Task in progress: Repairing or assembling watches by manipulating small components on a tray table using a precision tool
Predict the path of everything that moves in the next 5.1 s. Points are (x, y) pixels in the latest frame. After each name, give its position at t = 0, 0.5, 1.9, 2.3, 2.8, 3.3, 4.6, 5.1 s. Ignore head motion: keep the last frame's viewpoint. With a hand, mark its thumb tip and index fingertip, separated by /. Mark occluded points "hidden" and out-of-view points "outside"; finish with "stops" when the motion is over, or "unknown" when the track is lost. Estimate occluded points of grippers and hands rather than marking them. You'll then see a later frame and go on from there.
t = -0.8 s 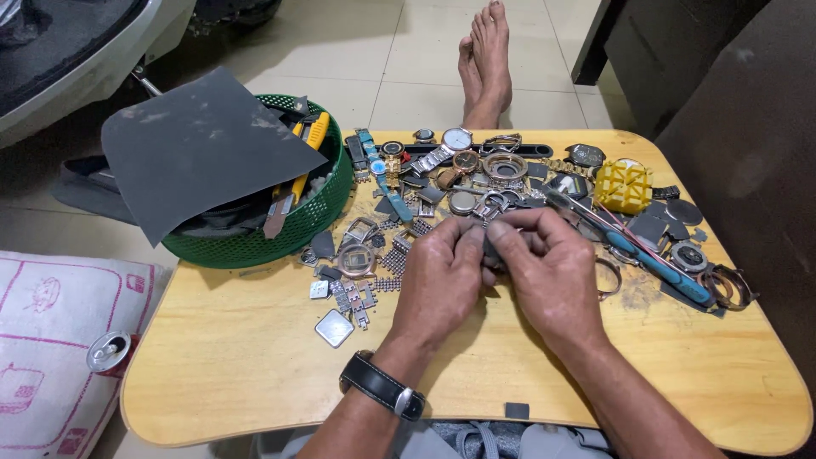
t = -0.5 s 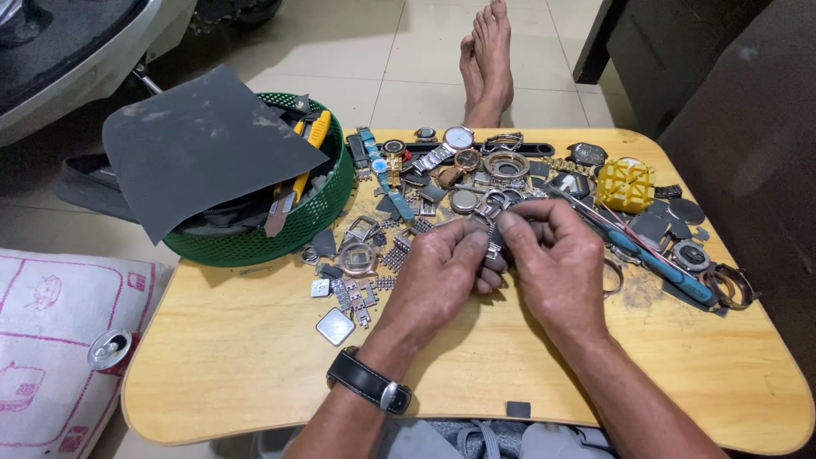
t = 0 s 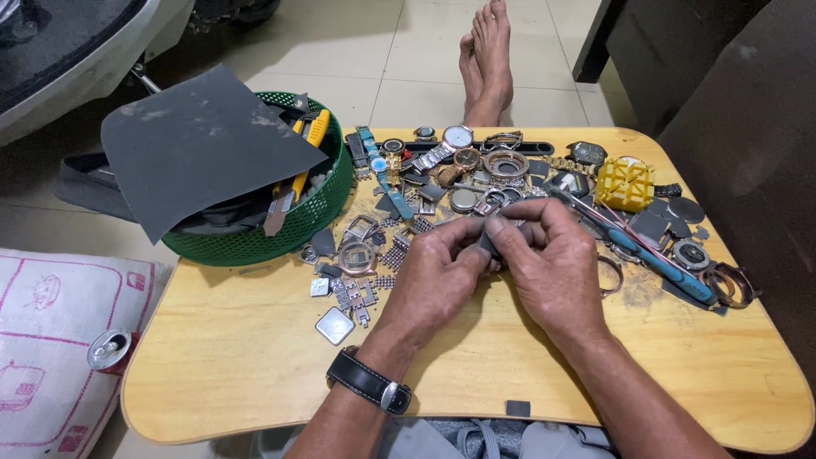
metal link watch band: (492, 261) (488, 254) (499, 249) (491, 262) (488, 255) (491, 256) (494, 244) (499, 250)
small dark sandpaper piece: (491, 241) (492, 246) (504, 235) (499, 249) (493, 251) (496, 241) (511, 236) (505, 236)
left hand: (487, 253)/(504, 232) (488, 264)/(506, 238) (495, 261)/(494, 216) (489, 253)/(498, 232) (489, 245)/(486, 215) (483, 253)/(495, 217) (486, 240)/(492, 239) (490, 238)/(498, 236)
right hand: (490, 223)/(502, 211) (498, 231)/(506, 218) (510, 224)/(518, 213) (495, 231)/(512, 214) (493, 237)/(502, 229) (503, 226)/(510, 221) (523, 219)/(527, 207) (512, 220)/(519, 210)

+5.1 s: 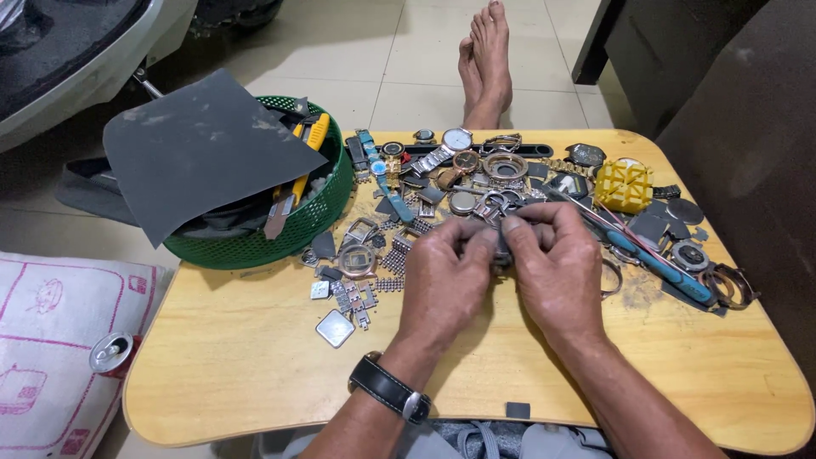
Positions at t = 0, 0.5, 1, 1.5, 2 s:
metal link watch band: (498, 252) (497, 253) (486, 245) (489, 245) (477, 246)
left hand: (489, 240)/(497, 238) (485, 241)/(493, 240) (493, 260)/(508, 245) (497, 262)/(500, 250) (488, 262)/(497, 247)
right hand: (511, 222)/(518, 212) (506, 227)/(515, 218) (492, 225)/(495, 221) (509, 222)/(510, 221) (494, 231)/(494, 218)

